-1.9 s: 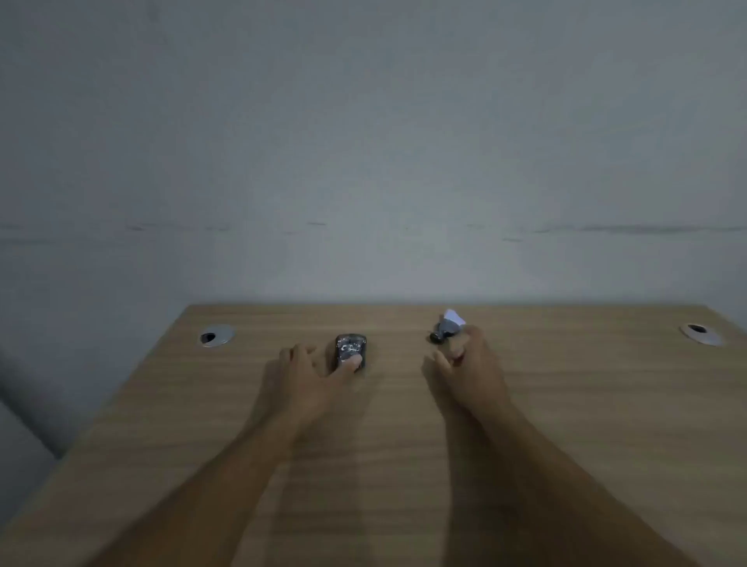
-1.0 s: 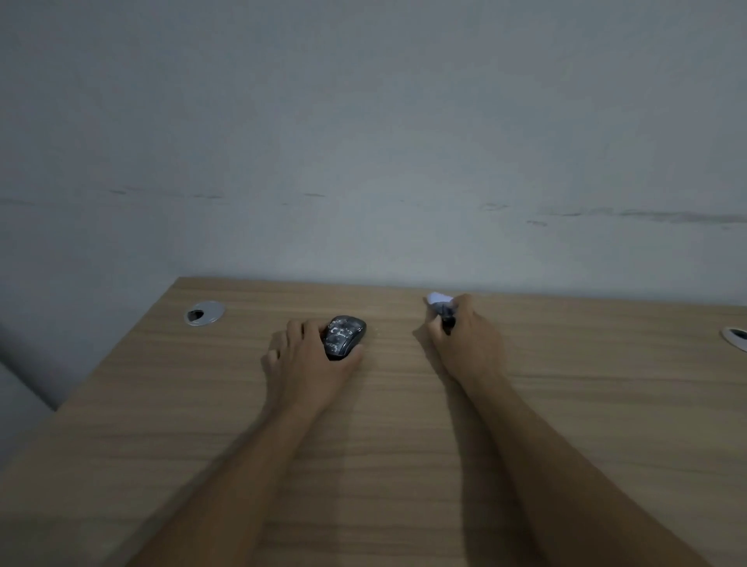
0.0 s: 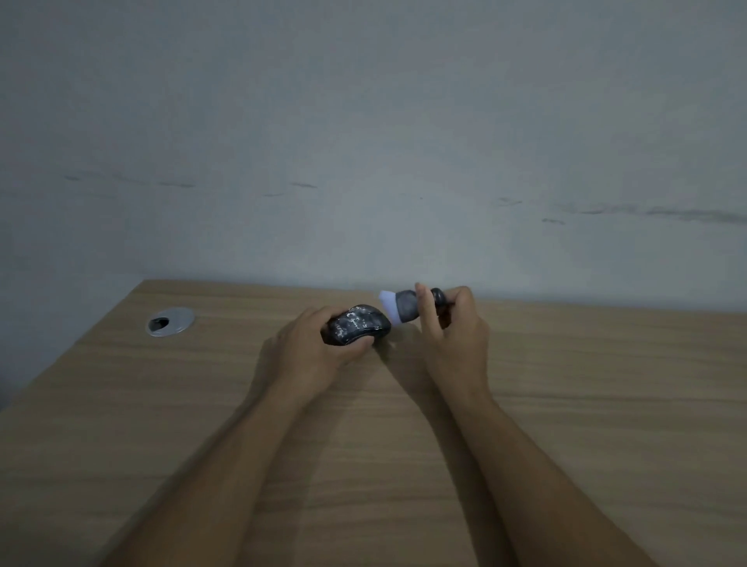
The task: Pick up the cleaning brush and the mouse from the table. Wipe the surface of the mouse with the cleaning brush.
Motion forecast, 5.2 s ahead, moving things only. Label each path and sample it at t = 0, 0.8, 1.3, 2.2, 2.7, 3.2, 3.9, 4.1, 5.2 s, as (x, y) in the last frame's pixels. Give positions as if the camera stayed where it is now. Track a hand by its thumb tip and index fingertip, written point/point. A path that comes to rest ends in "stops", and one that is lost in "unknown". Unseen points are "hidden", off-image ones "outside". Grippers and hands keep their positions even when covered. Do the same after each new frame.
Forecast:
gray cleaning brush with white bristles: (411, 304) (416, 309) (411, 296) (410, 304) (405, 306) (398, 308) (394, 315) (408, 308) (397, 303)
right hand: (424, 290)/(433, 309) (431, 289)/(440, 315) (428, 284)/(433, 296) (428, 285)/(437, 312) (422, 288)/(434, 312) (414, 290)/(430, 313) (400, 298)/(424, 315) (415, 292)/(435, 310) (402, 295)/(417, 302)

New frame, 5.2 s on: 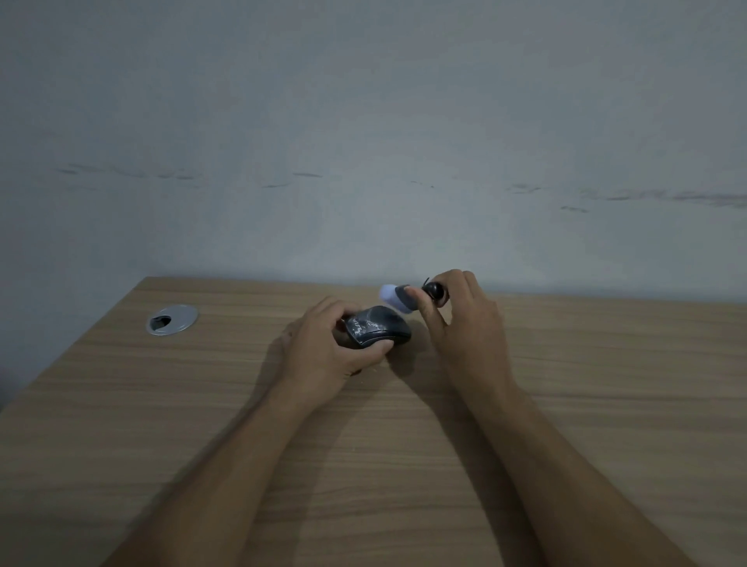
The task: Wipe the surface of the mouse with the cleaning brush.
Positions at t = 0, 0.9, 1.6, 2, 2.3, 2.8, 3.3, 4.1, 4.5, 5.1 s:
black computer mouse: (377, 327) (361, 325) (371, 323) (363, 323) (365, 320) (366, 319) (363, 315) (370, 320) stops
gray cleaning brush with white bristles: (410, 297) (388, 310) (404, 309) (385, 307) (398, 300) (398, 300) (404, 299) (404, 302) (422, 304) (430, 300)
left hand: (391, 344)/(368, 321) (388, 341)/(361, 321) (385, 347)/(363, 318) (379, 348)/(359, 320) (378, 345)/(360, 311) (373, 344)/(359, 306) (376, 337)/(359, 304) (372, 345)/(371, 297) (373, 344)/(377, 288) (367, 343)/(379, 284)
right hand: (415, 289)/(431, 296) (395, 293)/(419, 307) (409, 292)/(431, 306) (394, 292)/(415, 307) (413, 283)/(431, 303) (412, 284)/(431, 305) (419, 285)/(437, 306) (420, 283)/(439, 311) (430, 287)/(451, 314) (445, 278)/(458, 314)

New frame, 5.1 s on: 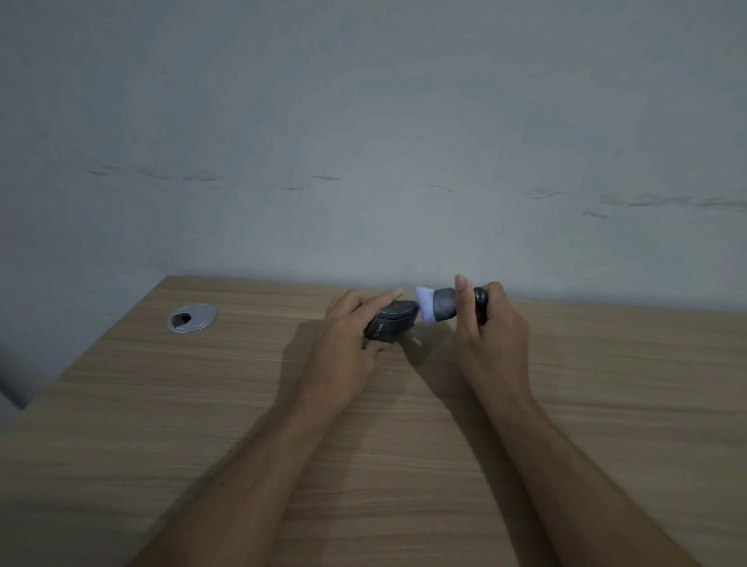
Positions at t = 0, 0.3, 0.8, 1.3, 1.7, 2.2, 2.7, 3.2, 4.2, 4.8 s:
black computer mouse: (391, 320) (382, 321) (376, 316) (382, 314) (376, 309) (376, 308) (377, 312) (373, 314) (376, 316) (386, 319)
gray cleaning brush with white bristles: (447, 304) (423, 309) (415, 310) (431, 309) (426, 313) (427, 313) (415, 312) (398, 316) (412, 311) (432, 310)
left hand: (382, 346)/(396, 287) (379, 342)/(389, 290) (390, 337)/(380, 301) (396, 336)/(381, 296) (391, 332)/(372, 292) (390, 331)/(373, 294) (383, 339)/(375, 296) (378, 342)/(375, 298) (378, 343)/(380, 292) (384, 340)/(397, 293)
right hand: (463, 282)/(475, 318) (430, 293)/(457, 322) (425, 296)/(453, 327) (441, 295)/(466, 327) (437, 295)/(464, 326) (437, 294)/(464, 327) (425, 297)/(454, 326) (404, 304)/(437, 328) (417, 299)/(447, 326) (442, 293)/(465, 328)

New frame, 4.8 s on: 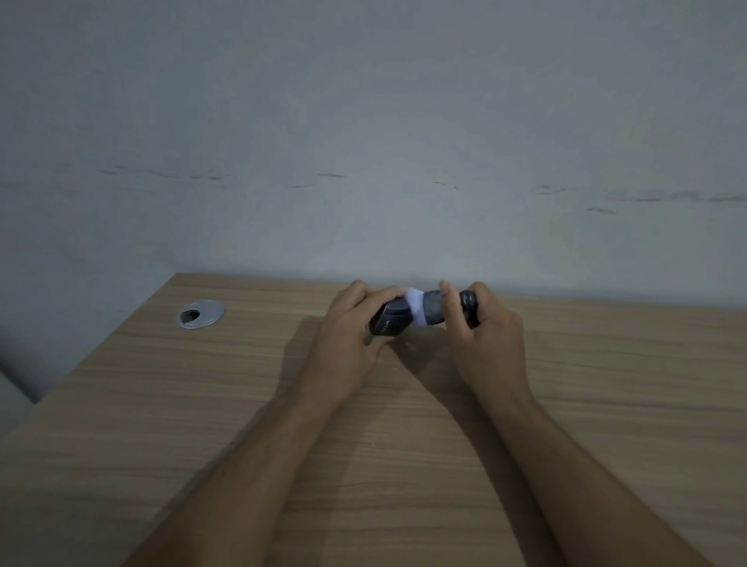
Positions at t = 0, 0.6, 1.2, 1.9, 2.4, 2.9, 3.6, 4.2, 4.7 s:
black computer mouse: (391, 316) (391, 316) (387, 305) (389, 309) (385, 306) (397, 316) (389, 308) (379, 303) (382, 302)
gray cleaning brush with white bristles: (437, 306) (440, 308) (442, 307) (442, 312) (407, 317) (440, 305) (438, 306) (412, 307) (438, 302)
left hand: (390, 336)/(402, 289) (388, 341)/(399, 290) (401, 325)/(382, 289) (403, 330)/(384, 290) (384, 335)/(380, 292) (402, 342)/(392, 291) (398, 335)/(386, 283) (389, 329)/(377, 290) (392, 311)/(383, 300)
right hand: (447, 290)/(470, 325) (452, 291)/(476, 329) (454, 290)/(477, 328) (453, 294)/(476, 331) (420, 304)/(445, 338) (449, 291)/(474, 327) (448, 295)/(473, 331) (426, 296)/(451, 329) (446, 290)/(471, 329)

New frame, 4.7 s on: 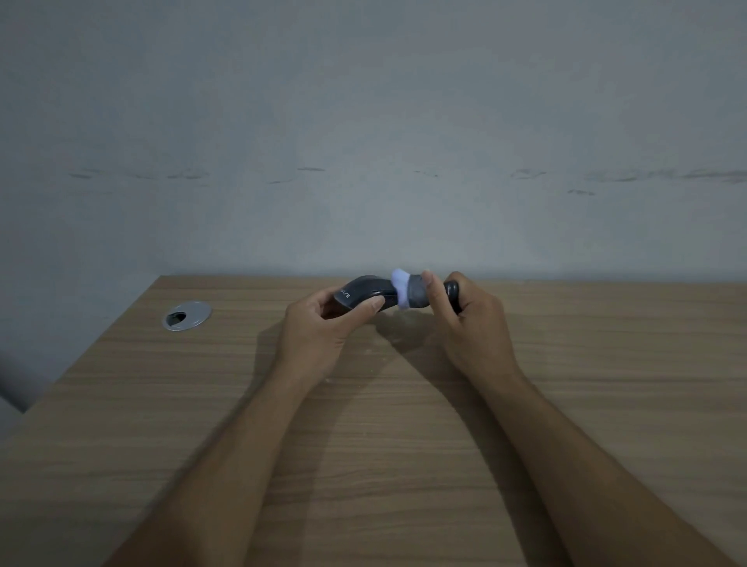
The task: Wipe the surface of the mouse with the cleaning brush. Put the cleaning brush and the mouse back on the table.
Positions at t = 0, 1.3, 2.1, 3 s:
black computer mouse: (366, 293) (381, 299) (370, 312) (371, 316)
gray cleaning brush with white bristles: (421, 291) (429, 300) (430, 302) (426, 320)
left hand: (377, 302)/(368, 292) (389, 322)/(372, 287) (389, 327)/(355, 311) (397, 307)/(352, 318)
right hand: (429, 278)/(455, 315) (436, 279)/(459, 319) (439, 302)/(452, 331) (422, 329)/(444, 335)

